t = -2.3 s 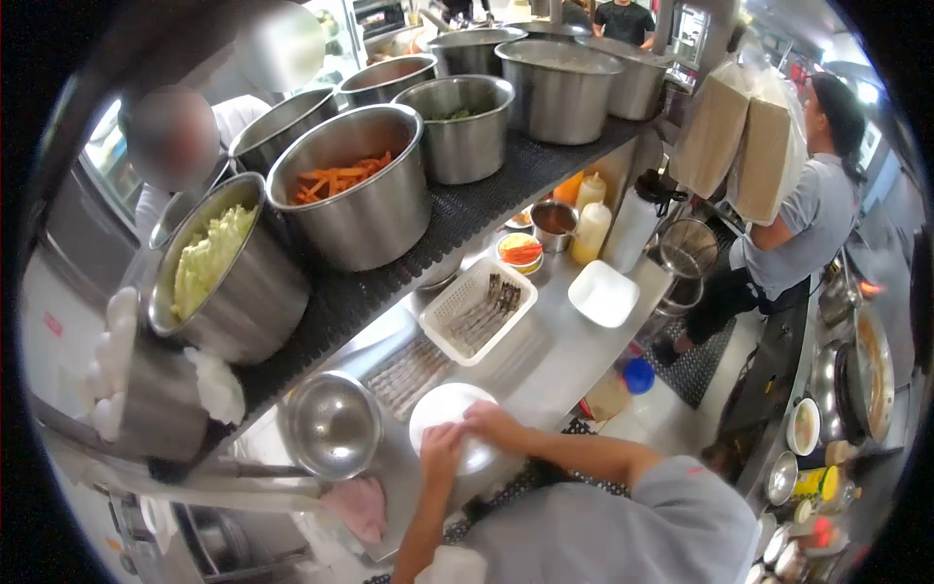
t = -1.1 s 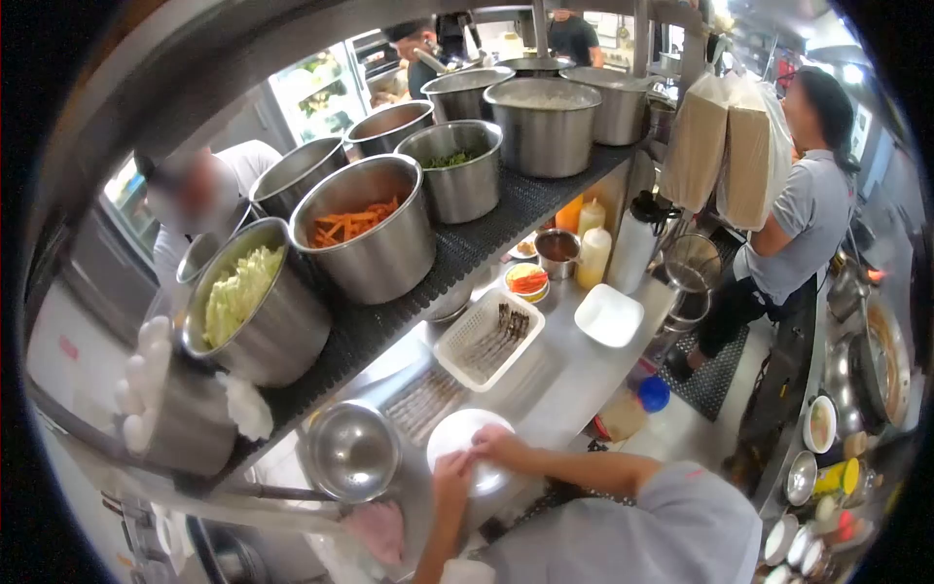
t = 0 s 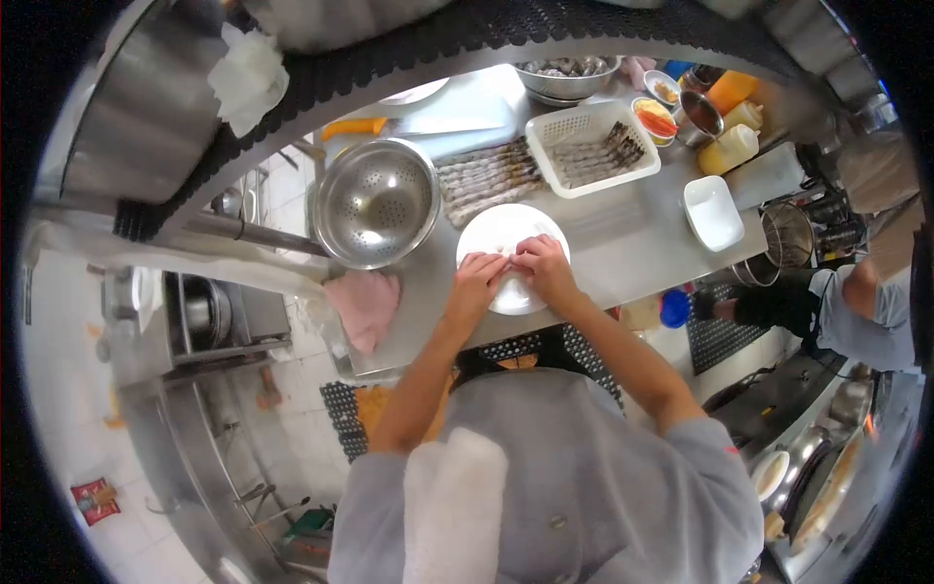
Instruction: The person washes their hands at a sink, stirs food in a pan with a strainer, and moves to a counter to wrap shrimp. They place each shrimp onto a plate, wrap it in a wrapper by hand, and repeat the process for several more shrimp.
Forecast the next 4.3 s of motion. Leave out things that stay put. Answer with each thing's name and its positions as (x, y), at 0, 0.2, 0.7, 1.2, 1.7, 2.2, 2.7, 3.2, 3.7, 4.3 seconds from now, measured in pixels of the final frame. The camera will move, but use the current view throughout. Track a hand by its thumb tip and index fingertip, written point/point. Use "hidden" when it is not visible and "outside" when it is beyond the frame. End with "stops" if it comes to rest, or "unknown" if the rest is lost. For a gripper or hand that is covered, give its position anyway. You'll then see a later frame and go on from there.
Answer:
raw peeled shrimp: (509, 260) (512, 258) (511, 261) (506, 259) (534, 273) (553, 273) (553, 272) (565, 272) (566, 270) hidden
left hand: (505, 267)/(505, 255) (507, 266)/(507, 254) (506, 266)/(506, 254) (503, 267)/(505, 255) (533, 283)/(531, 271) (552, 278)/(553, 268) (553, 280)/(550, 270) (562, 281)/(559, 267) (555, 281)/(559, 268) (553, 284)/(554, 270)
right hand: (517, 264)/(513, 256) (518, 262)/(515, 253) (522, 265)/(515, 257) (515, 265)/(507, 256) (543, 282)/(537, 270) (560, 280)/(556, 270) (562, 278)/(557, 271) (572, 278)/(567, 267) (564, 279)/(563, 268) (561, 280)/(557, 269)

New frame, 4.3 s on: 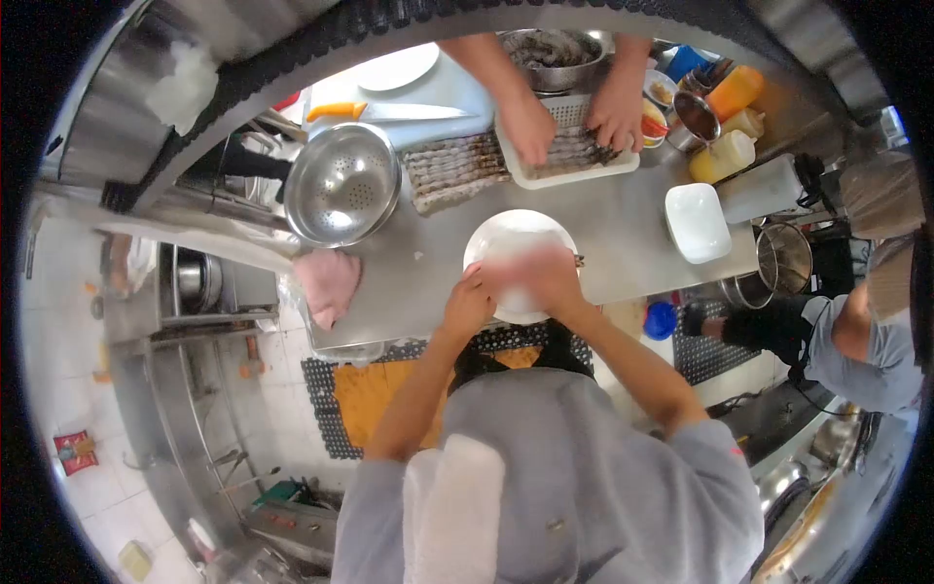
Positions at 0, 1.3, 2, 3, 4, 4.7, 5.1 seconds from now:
left hand: (507, 280)/(509, 265) (499, 277)/(502, 264) (491, 278)/(495, 265) (489, 276)/(494, 264) (507, 271)/(510, 262) (520, 269)/(521, 260) (494, 278)/(490, 262)

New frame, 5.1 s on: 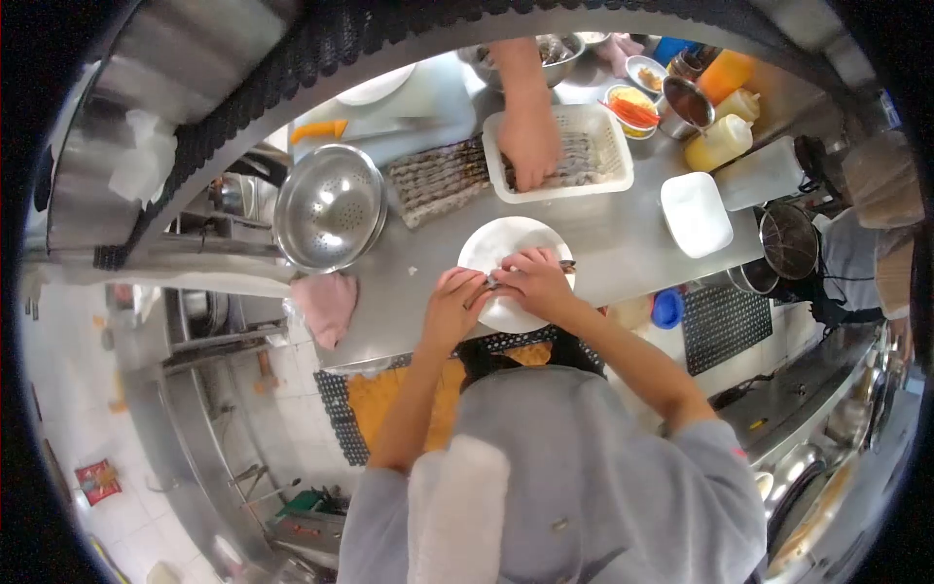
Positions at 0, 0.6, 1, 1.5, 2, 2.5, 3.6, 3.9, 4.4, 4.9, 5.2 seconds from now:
raw peeled shrimp: (499, 280) (507, 272) (504, 270) (510, 270) (520, 274) (512, 271) (520, 268) (531, 267) (542, 266) (529, 268) (492, 280)
left hand: (489, 290)/(484, 274) (497, 284)/(498, 273) (496, 284)/(497, 272) (506, 281)/(504, 271) (507, 282)/(507, 266) (508, 279)/(507, 268) (514, 276)/(512, 266) (524, 275)/(520, 265) (534, 270)/(531, 262) (517, 269)/(511, 254) (471, 289)/(464, 268)
right hand: (506, 285)/(502, 272) (512, 282)/(506, 272) (513, 282)/(504, 272) (518, 281)/(511, 269) (534, 277)/(532, 266) (517, 279)/(514, 269) (524, 276)/(522, 265) (539, 271)/(539, 259) (553, 270)/(551, 262) (550, 267)/(546, 258) (508, 284)/(500, 269)

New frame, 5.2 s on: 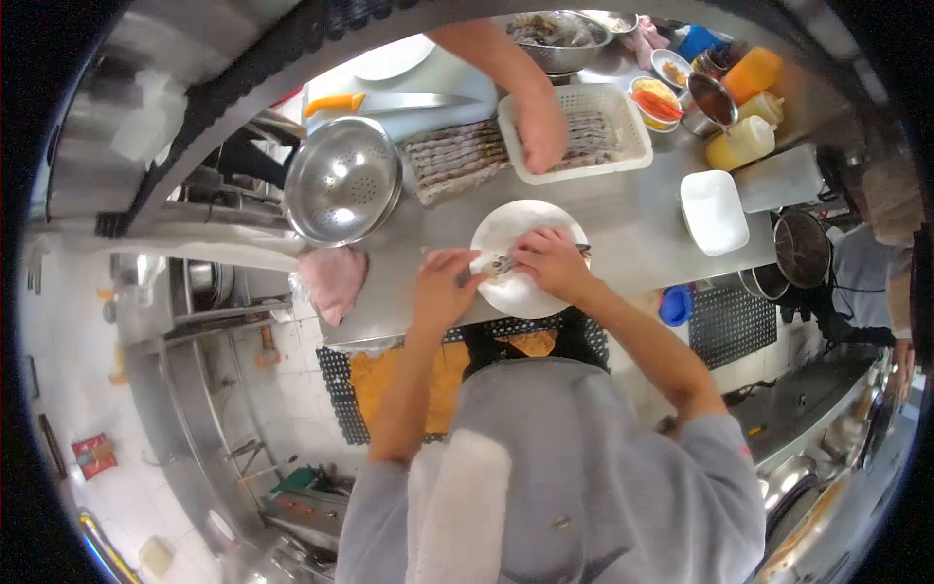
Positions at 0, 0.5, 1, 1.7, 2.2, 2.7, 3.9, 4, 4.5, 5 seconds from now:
raw peeled shrimp: (506, 263) (527, 257) (529, 260) (531, 259) (533, 264) (550, 255) (584, 155) stops
left hand: (484, 271)/(478, 249) (515, 271)/(515, 261) (509, 270)/(507, 256) (502, 266)/(500, 255) (522, 287)/(515, 270) (514, 265)/(514, 252) (549, 163)/(546, 166) (548, 160)/(551, 154) (452, 187)/(447, 173) (561, 163)/(564, 156)
right hand: (522, 268)/(515, 252) (526, 269)/(524, 258) (556, 260)/(551, 248) (566, 260)/(564, 253) (568, 274)/(567, 265) (588, 250)/(590, 245) (621, 153)/(620, 156) (622, 153)/(620, 154) (642, 173)/(640, 162) (621, 151)/(618, 143)

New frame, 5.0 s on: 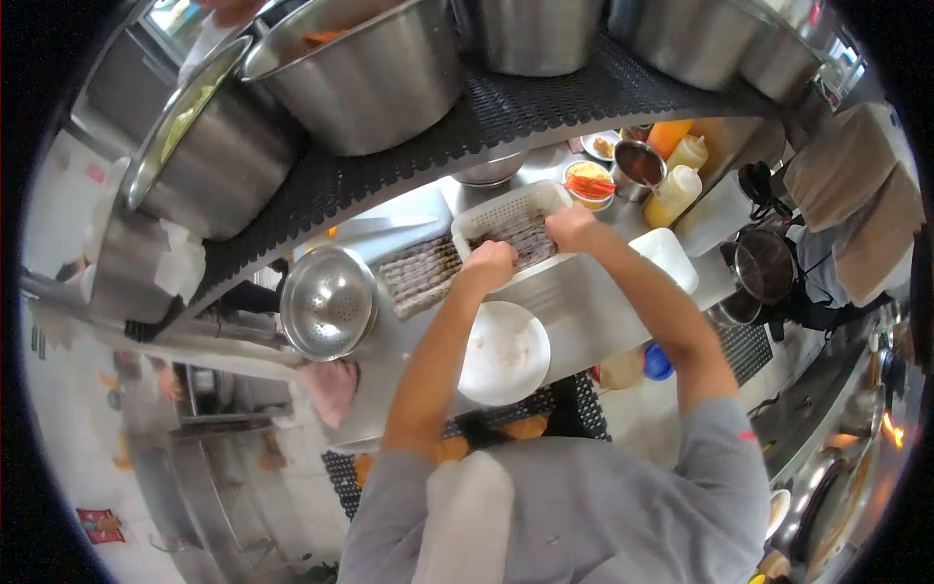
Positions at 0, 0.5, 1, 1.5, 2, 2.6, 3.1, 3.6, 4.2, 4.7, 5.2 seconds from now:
raw peeled shrimp: (533, 251) (521, 230) (531, 253) (532, 252) (532, 249) (531, 252) stops
raw peeled shrimp: hidden hidden hidden hidden hidden hidden hidden hidden (460, 197) (500, 356) (489, 366)
left hand: (509, 264)/(512, 256) (514, 262)/(509, 247) (503, 255)/(501, 254) (515, 263)/(509, 256) (509, 264)/(502, 254) (507, 258)/(498, 250) (431, 300)/(422, 282) (450, 375)/(444, 367) (451, 345)/(451, 329) (492, 368)/(490, 349) (470, 374)/(470, 366)
right hand: (561, 240)/(558, 233) (537, 219)/(531, 212) (558, 235)/(554, 236) (560, 238)/(555, 240) (555, 233)/(553, 232) (562, 237)/(558, 234) (566, 270)/(563, 256) (498, 129)/(503, 120) (469, 188)/(467, 178) (510, 362)/(502, 355) (512, 360)/(506, 354)

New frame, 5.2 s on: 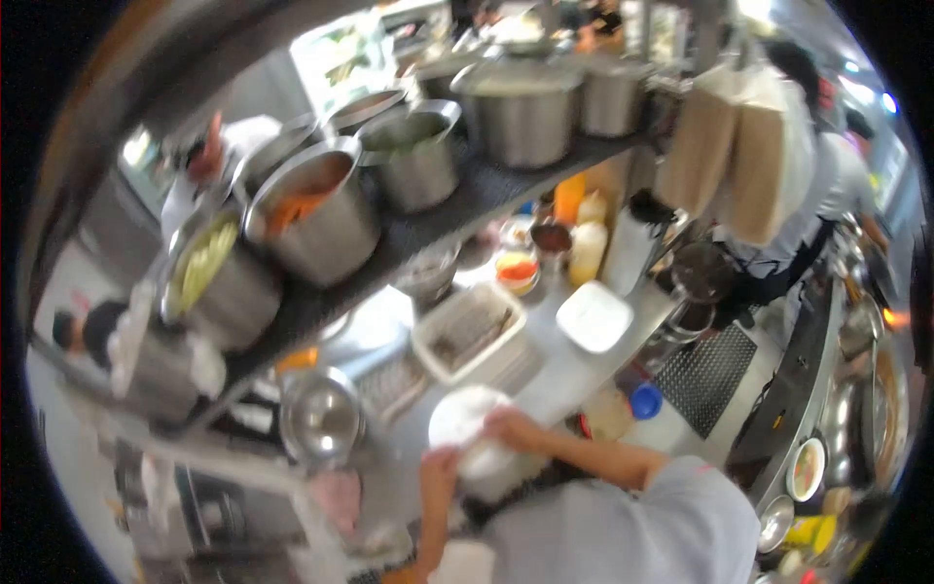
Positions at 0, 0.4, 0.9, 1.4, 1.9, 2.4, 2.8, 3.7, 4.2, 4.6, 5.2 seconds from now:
raw peeled shrimp: (471, 442) (463, 442) (478, 432) stops
left hand: (456, 453)/(455, 447) (449, 445)/(444, 438) (476, 440)/(469, 427) (478, 439)/(472, 433) (486, 434)/(480, 430) (482, 434)/(481, 427) (479, 435)/(479, 425) stops

